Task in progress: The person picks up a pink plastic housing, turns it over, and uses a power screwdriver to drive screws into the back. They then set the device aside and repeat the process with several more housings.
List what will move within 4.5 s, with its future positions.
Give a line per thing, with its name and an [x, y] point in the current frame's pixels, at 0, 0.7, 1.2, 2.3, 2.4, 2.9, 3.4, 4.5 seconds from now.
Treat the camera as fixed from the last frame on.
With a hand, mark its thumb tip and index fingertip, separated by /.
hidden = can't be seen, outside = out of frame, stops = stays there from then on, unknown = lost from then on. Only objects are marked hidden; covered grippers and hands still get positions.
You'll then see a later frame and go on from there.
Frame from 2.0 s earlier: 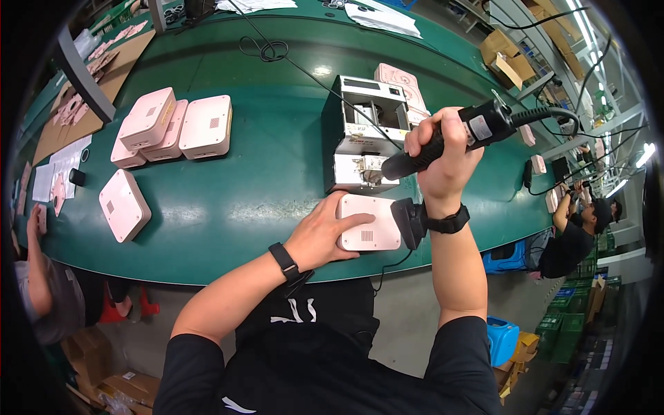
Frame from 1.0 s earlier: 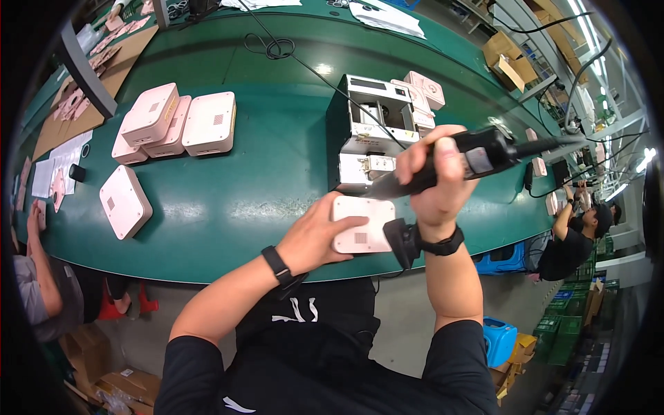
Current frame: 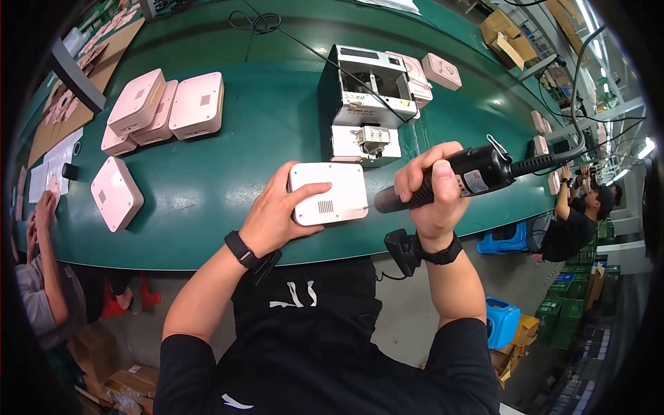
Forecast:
black power screwdriver: [446, 181] [452, 116] [422, 194] [441, 164] [426, 191] [364, 206] [454, 218] [463, 206]
pink plastic housing: [329, 193] [328, 196] [324, 197] [322, 195] [322, 195] [318, 198] [293, 217] [313, 26]
pink plastic housing: [117, 193] [117, 193] [117, 193] [117, 193] [117, 193] [117, 193] [117, 193] [213, 194]
right hand: [441, 163]/[428, 160] [451, 81]/[435, 88] [417, 184]/[402, 168] [444, 140]/[422, 130] [425, 178]/[398, 155] [310, 214]/[328, 183] [495, 223]/[449, 178] [465, 187]/[464, 180]

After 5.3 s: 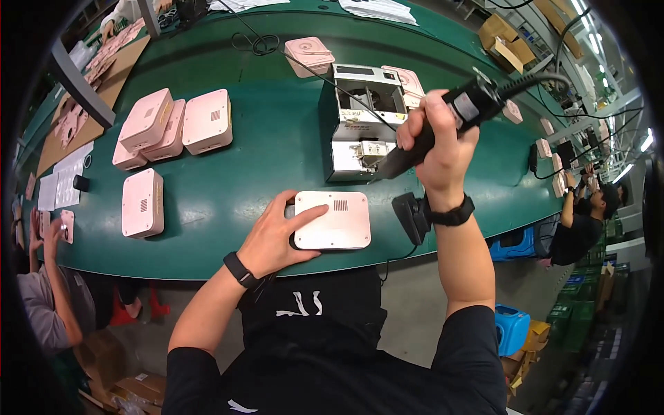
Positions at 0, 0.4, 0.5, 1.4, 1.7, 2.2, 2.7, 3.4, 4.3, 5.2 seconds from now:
black power screwdriver: [440, 131] [431, 147] [428, 144] [437, 119] [423, 131] [413, 129] [431, 113] [382, 136] [444, 144] [448, 176]
pink plastic housing: [332, 220] [335, 215] [334, 213] [355, 210] [353, 208] [351, 208] [363, 210] [354, 208] [332, 206] [340, 206]
left hand: [312, 253]/[325, 207] [320, 250]/[333, 207] [320, 250]/[333, 207] [342, 244]/[354, 202] [343, 244]/[355, 202] [344, 245]/[356, 202] [353, 242]/[367, 201] [354, 242]/[368, 202] [323, 235]/[332, 195] unknown
right hand: [432, 97]/[425, 101] [418, 120]/[415, 126] [413, 120]/[411, 125] [428, 90]/[420, 95] [408, 108]/[403, 112] [394, 109]/[393, 115] [423, 84]/[414, 92] [347, 127]/[352, 131] [441, 108]/[425, 116] [435, 161]/[425, 160]

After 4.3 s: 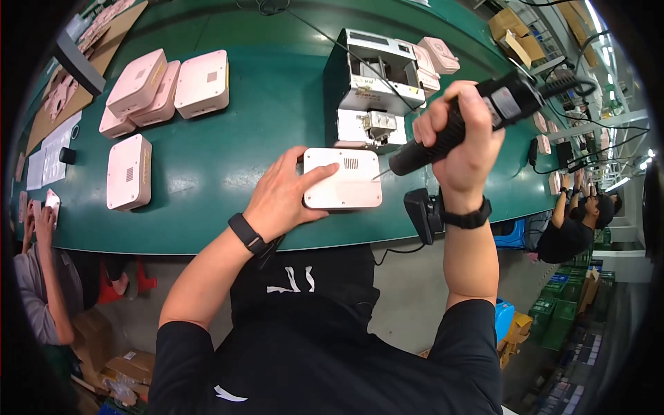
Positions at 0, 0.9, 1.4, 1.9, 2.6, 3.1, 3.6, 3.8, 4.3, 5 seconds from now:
black power screwdriver: [465, 124] [466, 158] [462, 97] [441, 171] [429, 180] [445, 154] [462, 113] [448, 153] [387, 175] [463, 171]
pink plastic housing: [342, 178] [346, 181] [348, 183] [351, 183] [355, 183] [356, 181] [364, 184] [366, 180] [365, 182] [349, 181]
right hand: [466, 87]/[446, 93] [455, 140]/[443, 138] [454, 63]/[441, 68] [417, 164]/[410, 146] [382, 184]/[396, 159] [431, 138]/[431, 126] [463, 82]/[447, 81] [438, 130]/[422, 118] [343, 185]/[348, 167] [480, 148]/[474, 129]

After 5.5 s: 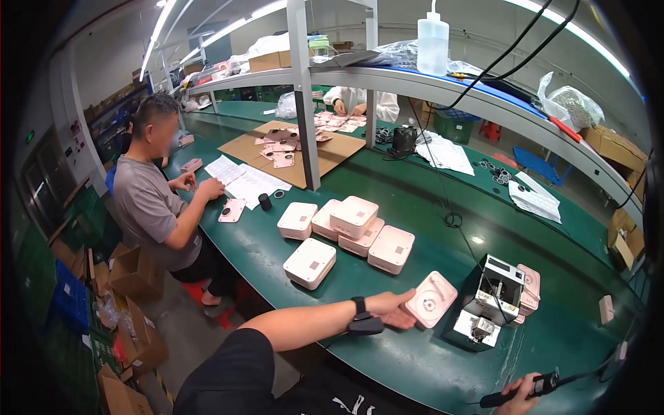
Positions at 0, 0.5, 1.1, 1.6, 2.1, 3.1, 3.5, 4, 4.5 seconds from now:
black power screwdriver: [521, 391] [521, 387] [528, 381] [536, 314] [522, 333] [527, 323] [518, 322] [534, 323] [518, 323]
pink plastic housing: [431, 299] [470, 235] stops
pink plastic housing: [309, 262] [309, 262] [398, 346] [437, 362] [440, 361] [446, 359] [447, 359] [449, 366] [458, 366]
left hand: [413, 289]/[414, 313] [400, 311]/[406, 279] [363, 354]/[392, 341] [410, 381]/[439, 358] unknown
right hand: [531, 376]/[528, 379] [527, 373]/[527, 372] [536, 366]/[536, 366] [536, 295]/[534, 294] [517, 317]/[515, 319] [528, 305]/[524, 307] [513, 306]/[513, 307] [532, 304]/[528, 306] [516, 306]/[511, 309]

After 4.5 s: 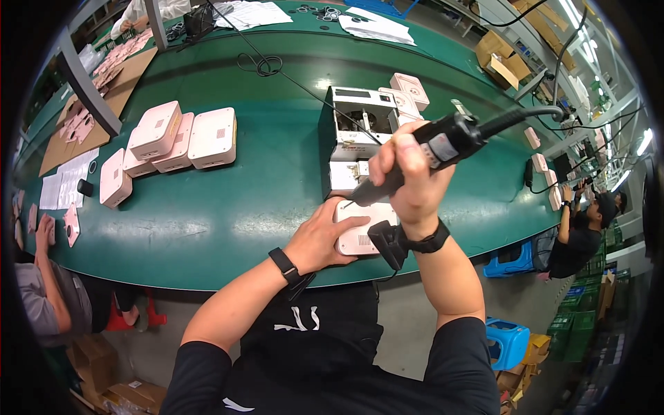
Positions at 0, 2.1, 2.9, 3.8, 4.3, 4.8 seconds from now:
black power screwdriver: [419, 160] [445, 170] [404, 218] [427, 146] [366, 215] [303, 219]
pink plastic housing: [366, 227] hidden [324, 225] [325, 225] [320, 222] [349, 223]
right hand: [404, 137]/[398, 143] [434, 149]/[426, 152] [386, 210]/[386, 195] [423, 120]/[415, 122] [316, 220]/[325, 193] [276, 230]/[295, 207]

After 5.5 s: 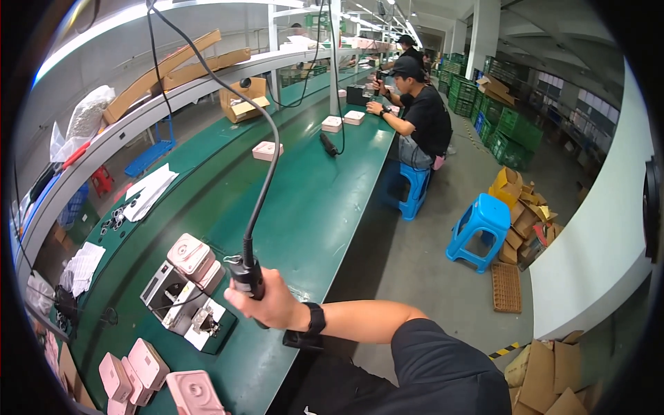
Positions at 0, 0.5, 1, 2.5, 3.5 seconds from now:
black power screwdriver: [250, 287] [279, 279] [282, 270] [277, 261] [291, 264]
pink plastic housing: [195, 394] [158, 337] [144, 311] [144, 259] [144, 259]
pink plastic housing: [114, 377] [114, 377] [114, 377] [95, 329] [98, 367]
pink plastic housing: [148, 363] [135, 335] [130, 328] [151, 357] [151, 357]
left hand: [185, 405]/[202, 397] [156, 345]/[177, 353] [143, 319]/[159, 321] [143, 355]/[122, 327] [128, 379]/[96, 354]
right hand: [228, 291]/[234, 295] [263, 273]/[265, 274] [269, 259]/[272, 261] [265, 248]/[270, 255] [281, 247]/[284, 256]

